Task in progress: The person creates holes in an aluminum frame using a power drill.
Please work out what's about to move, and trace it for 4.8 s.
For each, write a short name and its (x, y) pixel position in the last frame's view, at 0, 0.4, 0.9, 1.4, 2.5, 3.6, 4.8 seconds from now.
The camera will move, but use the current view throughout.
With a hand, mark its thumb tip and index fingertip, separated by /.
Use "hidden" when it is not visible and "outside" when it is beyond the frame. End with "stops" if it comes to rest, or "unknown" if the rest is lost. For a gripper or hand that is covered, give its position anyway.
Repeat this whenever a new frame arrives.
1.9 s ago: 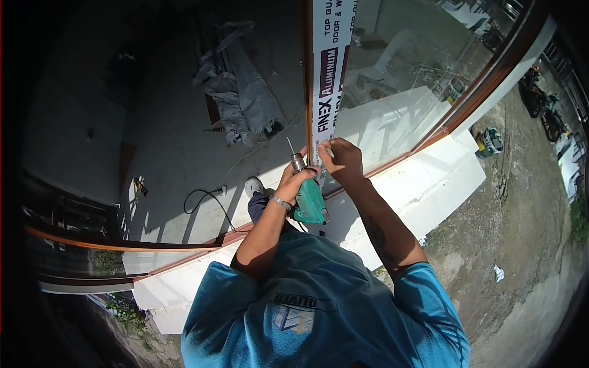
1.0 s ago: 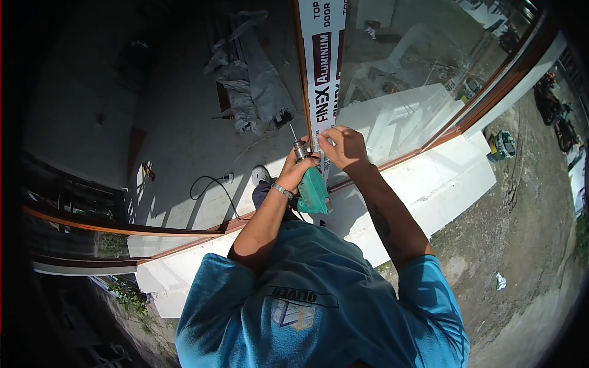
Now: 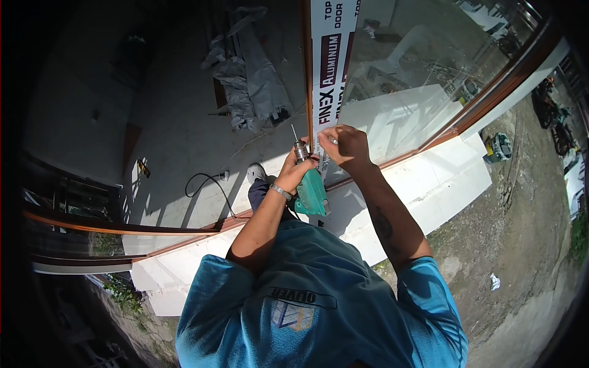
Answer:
right hand: (321, 137)/(325, 136) (322, 126)/(327, 124) (321, 109)/(325, 103) (321, 92)/(328, 87) (321, 97)/(326, 96) (319, 138)/(325, 142) (319, 137)/(329, 141)

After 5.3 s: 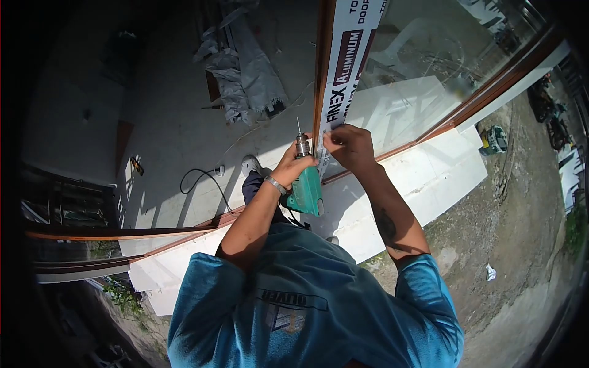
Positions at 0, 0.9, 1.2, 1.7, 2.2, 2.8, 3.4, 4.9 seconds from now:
right hand: (325, 137)/(332, 137) (337, 134)/(341, 130) (336, 134)/(340, 132) (335, 135)/(339, 132) (338, 130)/(341, 124) (347, 103)/(351, 99) (351, 87)/(360, 84) (334, 130)/(342, 130)

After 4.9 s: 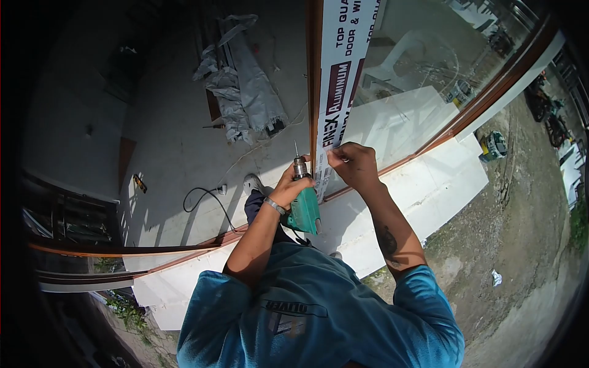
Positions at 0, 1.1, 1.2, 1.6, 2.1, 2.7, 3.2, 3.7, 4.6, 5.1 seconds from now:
green corded power drill: (305, 204) (306, 205) (305, 205) (305, 204) (343, 235) (393, 217) (378, 212) (378, 211) (359, 215) (340, 197)
left hand: (312, 182)/(310, 160) (312, 181)/(311, 160) (312, 181)/(312, 161) (311, 182)/(310, 161) (336, 207)/(337, 178) (331, 125)/(308, 104) (330, 118)/(314, 105) (329, 117)/(315, 106) (328, 123)/(312, 104) (324, 127)/(312, 108)
right hand: (330, 154)/(337, 154) (332, 152)/(336, 149) (331, 154)/(336, 152) (331, 162)/(337, 160) (353, 275)/(354, 219) (388, 262)/(418, 217) (373, 249)/(407, 209) (374, 247)/(407, 207) (350, 260)/(389, 216) (357, 250)/(361, 199)

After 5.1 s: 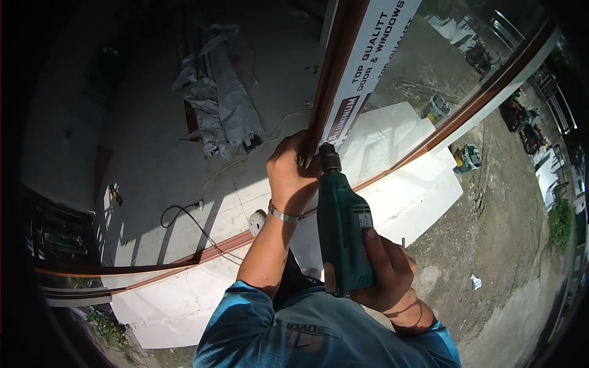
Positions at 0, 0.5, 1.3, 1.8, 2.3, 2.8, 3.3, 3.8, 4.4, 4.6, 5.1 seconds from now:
green corded power drill: (342, 225) (339, 228) (403, 205) (398, 234) (395, 230) (389, 229) (384, 228) (363, 238) (360, 240) (377, 237) (397, 222)
left hand: (321, 154)/(310, 134) (318, 154)/(310, 135) (324, 158)/(312, 136) (334, 146)/(318, 132) (338, 143)/(319, 135) (334, 141)/(319, 138) (334, 143)/(318, 136) (328, 149)/(312, 129) (335, 152)/(321, 136) (326, 151)/(313, 133) (334, 149)/(318, 132)
right hand: (357, 273)/(366, 229) (344, 267)/(360, 233) (415, 264)/(421, 204) (394, 277)/(426, 229) (392, 268)/(421, 223) (386, 266)/(416, 223) (383, 266)/(413, 225) (360, 279)/(395, 236) (370, 281)/(386, 237) (386, 279)/(405, 232) (395, 273)/(413, 222)

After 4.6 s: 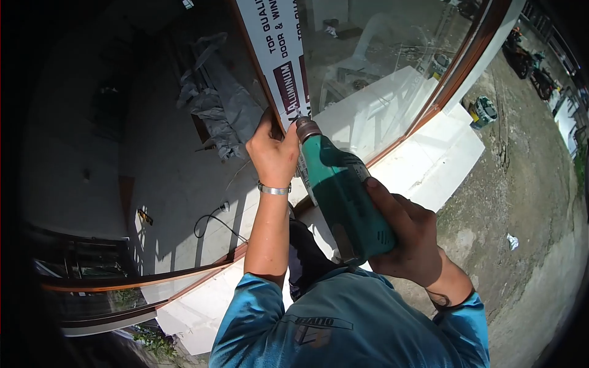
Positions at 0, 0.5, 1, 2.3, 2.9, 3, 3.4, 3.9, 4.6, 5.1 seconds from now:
green corded power drill: (342, 191) (376, 176) (362, 190) (342, 202) (339, 204) (338, 205) (327, 211) hidden hidden (410, 184)
left hand: (294, 121)/(279, 109) (298, 117)/(282, 106) (292, 115)/(283, 109) (297, 121)/(282, 114) (296, 119)/(282, 109) (296, 118)/(280, 108) (292, 119)/(282, 108) (404, 137)/(400, 121) (451, 148)/(449, 137) (293, 110)/(285, 114)
right hand: (370, 239)/(365, 179) (384, 232)/(394, 173) (372, 231)/(391, 180) (348, 240)/(372, 192) (346, 240)/(368, 193) (345, 241)/(364, 196) (342, 257)/(346, 220) (338, 259)/(345, 243) (394, 217)/(422, 169) (395, 243)/(408, 195)

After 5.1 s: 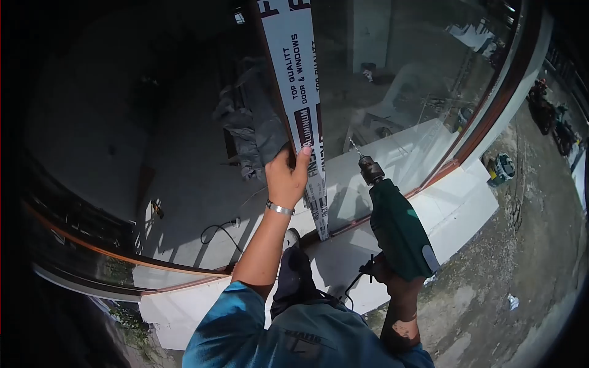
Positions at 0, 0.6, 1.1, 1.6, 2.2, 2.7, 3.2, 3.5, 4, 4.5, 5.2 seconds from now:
green corded power drill: (397, 224) (351, 222) (347, 222) (337, 222) (319, 215) (359, 214) (354, 221) (350, 221) (345, 221) (327, 226) (321, 228)
right hand: (374, 275)/(393, 234) (349, 263)/(373, 220) (347, 257)/(370, 218) (339, 256)/(361, 214) (327, 259)/(338, 217) (361, 253)/(381, 207) (355, 260)/(378, 216) (350, 257)/(374, 217) (346, 255)/(370, 216) (321, 263)/(348, 225) (319, 268)/(338, 229)

